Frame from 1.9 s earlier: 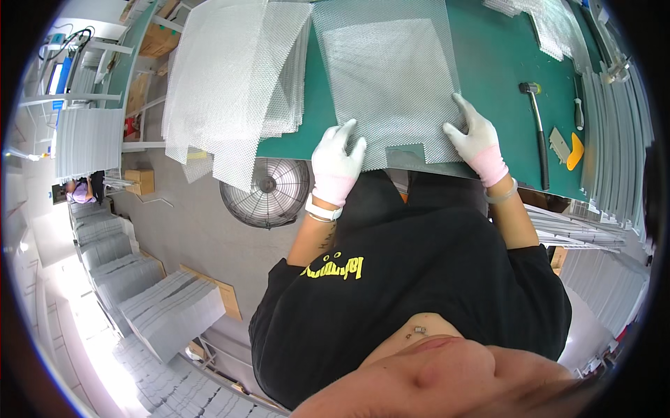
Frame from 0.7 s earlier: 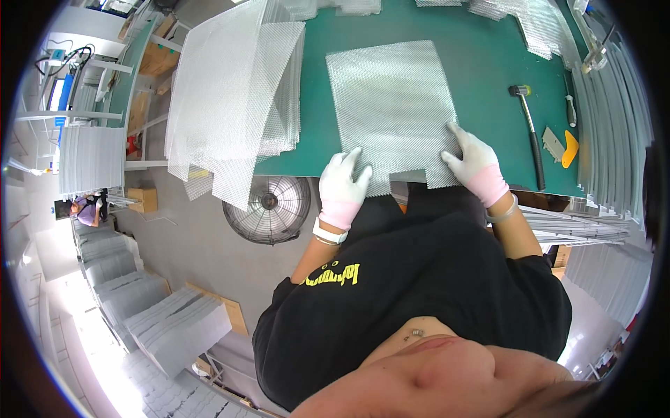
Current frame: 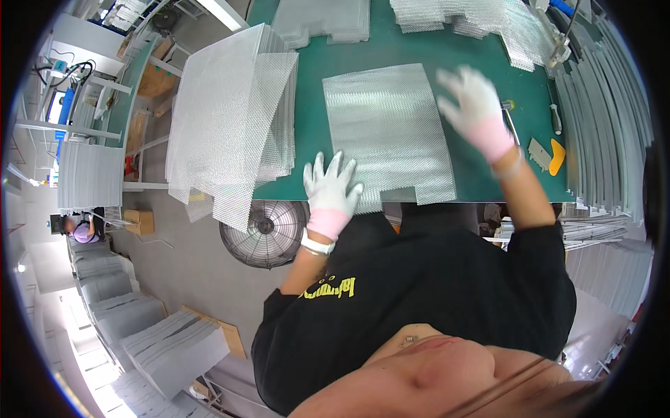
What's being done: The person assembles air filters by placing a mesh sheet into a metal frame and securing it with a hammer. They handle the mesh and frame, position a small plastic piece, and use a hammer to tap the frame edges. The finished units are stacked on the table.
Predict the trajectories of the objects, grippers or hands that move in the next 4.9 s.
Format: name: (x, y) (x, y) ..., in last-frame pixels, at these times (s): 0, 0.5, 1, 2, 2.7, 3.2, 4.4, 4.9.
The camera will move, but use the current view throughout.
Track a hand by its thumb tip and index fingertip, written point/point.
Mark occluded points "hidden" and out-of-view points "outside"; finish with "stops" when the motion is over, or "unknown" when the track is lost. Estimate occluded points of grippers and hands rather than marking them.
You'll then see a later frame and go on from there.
notched metal mesh sheet: (445, 8) outside (420, 83) (389, 126) stops
notched metal mesh sheet: (236, 127) (236, 127) (236, 127) (236, 127) (241, 129) (149, 75) (391, 111) (391, 114)
left hand: (360, 184)/(354, 161) (381, 95)/(403, 75) (380, 167)/(359, 132) (361, 172)/(343, 146) (328, 183)/(324, 170) (284, 147)/(278, 118) (315, 139)/(299, 119) (361, 160)/(325, 131)
right hand: (446, 97)/(444, 73) outside (474, 156)/(504, 111) (435, 159)/(444, 130) (257, 158)/(265, 148) (228, 7)/(216, 5) (498, 171)/(492, 161) (459, 167)/(459, 135)

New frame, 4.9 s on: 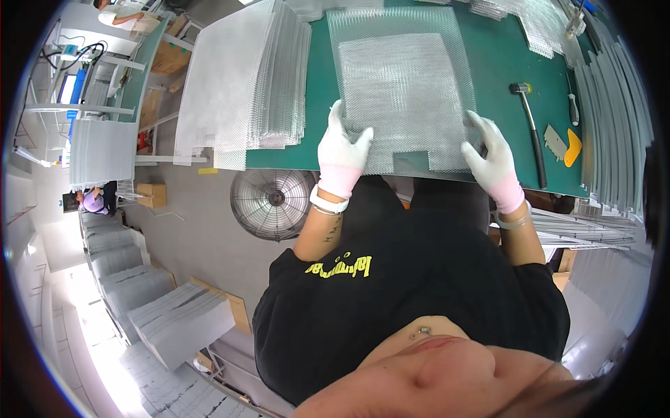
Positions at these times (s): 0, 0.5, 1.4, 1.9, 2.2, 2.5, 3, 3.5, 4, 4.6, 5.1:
notched metal mesh sheet: (402, 86) (402, 99) (401, 85) (401, 85) (401, 85) (401, 85) hidden hidden hidden hidden hidden
notched metal mesh sheet: hidden hidden (548, 19) (544, 12) outside (343, 24) (396, 82) (398, 89) (407, 91) (404, 114) (405, 114)
small gray-green plastic piece: (555, 143) (555, 143) (555, 143) (555, 143) (555, 143) (555, 143) (555, 143) (555, 143) (555, 143) (557, 141) (420, 195)
left hand: (371, 132)/(335, 102) (373, 136)/(343, 110) (369, 125)/(359, 98) (381, 121)/(362, 91) (449, 91)/(442, 58) (390, 110)/(374, 79) (376, 129)/(345, 96) (383, 132)/(357, 103) (380, 129)/(356, 95) (390, 212)/(390, 194) (391, 183)/(399, 184)
right hand: (470, 145)/(472, 111) (453, 145)/(459, 118) (519, 31)/(538, 29) (570, 5)/outside (521, 61)/(532, 39) (468, 125)/(486, 80) (453, 125)/(465, 86) (452, 130)/(460, 102) (466, 123)/(471, 104) (555, 153)/(559, 142) (424, 194)/(417, 194)

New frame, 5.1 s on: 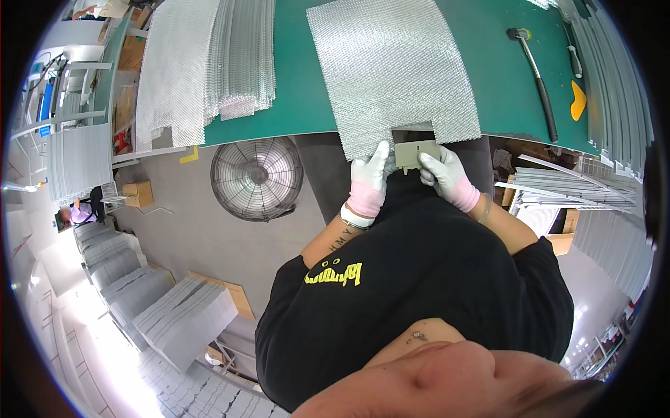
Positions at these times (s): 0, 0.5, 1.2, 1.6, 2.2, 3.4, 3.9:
left hand: (382, 143)/(392, 144) (386, 141)/(391, 143) (381, 143)/(392, 145) (375, 144)/(392, 147) (376, 144)/(389, 143) (381, 148)/(389, 149) (397, 148)/(407, 152)
right hand: (422, 153)/(413, 154) (420, 153)/(412, 155) (418, 155)/(415, 153) (411, 167)/(406, 163) (426, 153)/(418, 153) (414, 152)/(410, 160) (434, 134)/(427, 146)

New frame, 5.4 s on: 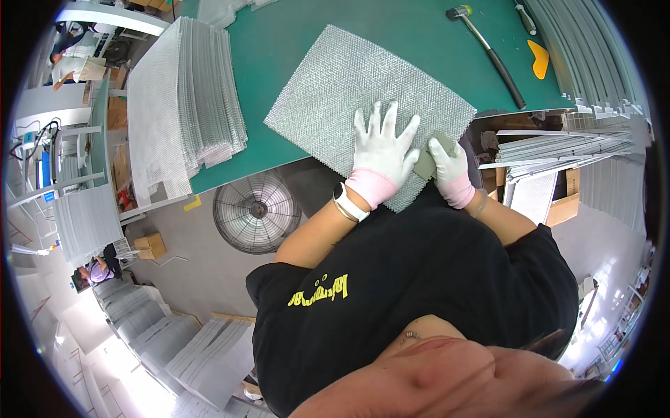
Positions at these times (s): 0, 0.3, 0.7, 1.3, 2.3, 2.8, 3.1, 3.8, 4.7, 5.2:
notched metal mesh sheet: (366, 107) (363, 102) (332, 51) (332, 51) (332, 51) (332, 51) (332, 51) (345, 71) (321, 34) (327, 32)
small gray-green plastic piece: (433, 155) (420, 156) (354, 95) (354, 95) (354, 95) (354, 95) (354, 95) (344, 134) (331, 77) (346, 75)
metal frame strip: hidden hidden (549, 152) (413, 155) (425, 309) (448, 210) (465, 205) (464, 212) (452, 203) (464, 199)
left hand: (414, 150)/(416, 116) (406, 144)/(409, 111) (378, 142)/(393, 123) (359, 151)/(378, 138) (160, 252)/(172, 261) (249, 212)/(302, 210) (290, 184)/(330, 194) (382, 129)/(396, 119) (387, 55)/(391, 50) (392, 90)/(396, 75)
right hand: (431, 141)/(427, 141) (420, 133)/(411, 134) (491, 166)/(487, 159) (504, 174)/(464, 168) unknown

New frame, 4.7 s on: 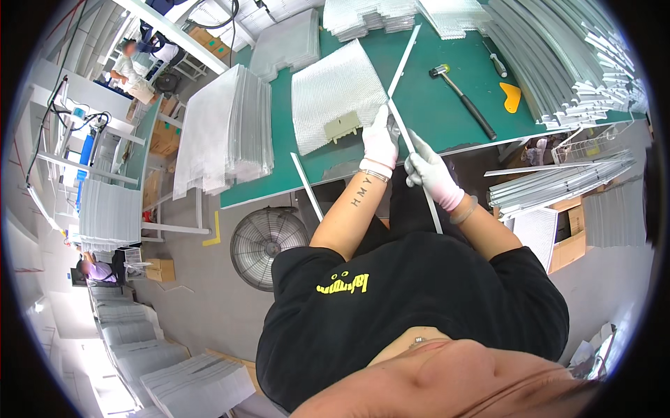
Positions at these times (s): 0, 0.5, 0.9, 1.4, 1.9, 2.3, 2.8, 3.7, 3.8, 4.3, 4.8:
notched metal mesh sheet: (339, 94) (344, 94) (341, 96) (331, 81) (255, 50) outside outside (314, 5) (311, 13) (312, 28) (322, 50)
small gray-green plastic piece: (342, 125) (355, 126) (352, 126) (359, 141) (299, 132) (326, 52) (331, 55) (332, 57) (336, 67) (334, 85) (339, 89)
metal frame strip: (439, 230) (453, 231) (449, 235) (439, 227) (417, 167) (397, 110) (390, 108) (386, 102) (390, 105) (384, 97) (381, 96)
left hand: (385, 110)/(388, 106) (385, 134)/(391, 124) (302, 143)/(315, 136) (298, 172)/(270, 152) (231, 187)/(216, 171) (248, 95)/(232, 74) (257, 93)/(242, 79) (272, 86)/(260, 78) (282, 95)/(271, 86) (251, 89)/(241, 82) (274, 101)/(267, 89)
right hand: (413, 156)/(408, 133) (384, 100)/(387, 100) (392, 104)/(391, 103) (411, 119)/(405, 115) (378, 74)/(365, 51) (385, 13)/(386, 7) (400, 30)/(402, 19) (396, 35)/(394, 21) (396, 49)/(393, 36) (395, 26)/(401, 25) (396, 27)/(395, 23)

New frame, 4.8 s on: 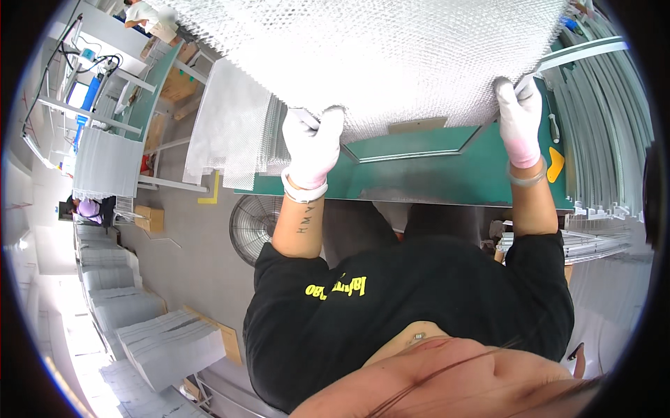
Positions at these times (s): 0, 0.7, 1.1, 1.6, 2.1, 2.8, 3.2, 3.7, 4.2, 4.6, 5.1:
notched metal mesh sheet: (398, 57) (408, 97) (421, 197) (424, 235) (423, 235) (414, 149) (433, 207) (425, 231) (425, 230) (423, 236) (422, 235)
small gray-green plastic piece: (417, 125) (410, 149) (403, 145) (411, 162) (413, 162) (414, 151) (415, 144) (412, 156) (413, 154) hidden hidden
metal frame strip: (460, 153) (458, 148) (446, 137) (460, 150) (461, 151) (449, 128) (460, 136) (461, 142) stops
left hand: (334, 111)/(327, 93) (347, 134)/(329, 103) (337, 237)/(349, 238) (379, 194)/(393, 172) (357, 173)/(369, 165) (305, 173)/(313, 163) (357, 230)/(370, 222) (365, 177)/(377, 163) (351, 171)/(369, 160) (441, 167)/(451, 153) (426, 157)/(432, 152)
right hand: (496, 75)/(495, 68) (490, 109)/(486, 90) (541, 211)/(534, 200) (502, 278)/(516, 269) (504, 279)/(525, 261) (551, 141)/(531, 145) (523, 216)/(528, 210) (505, 272)/(520, 255) (502, 266)/(511, 252) (495, 267)/(505, 255) (495, 267)/(505, 257)

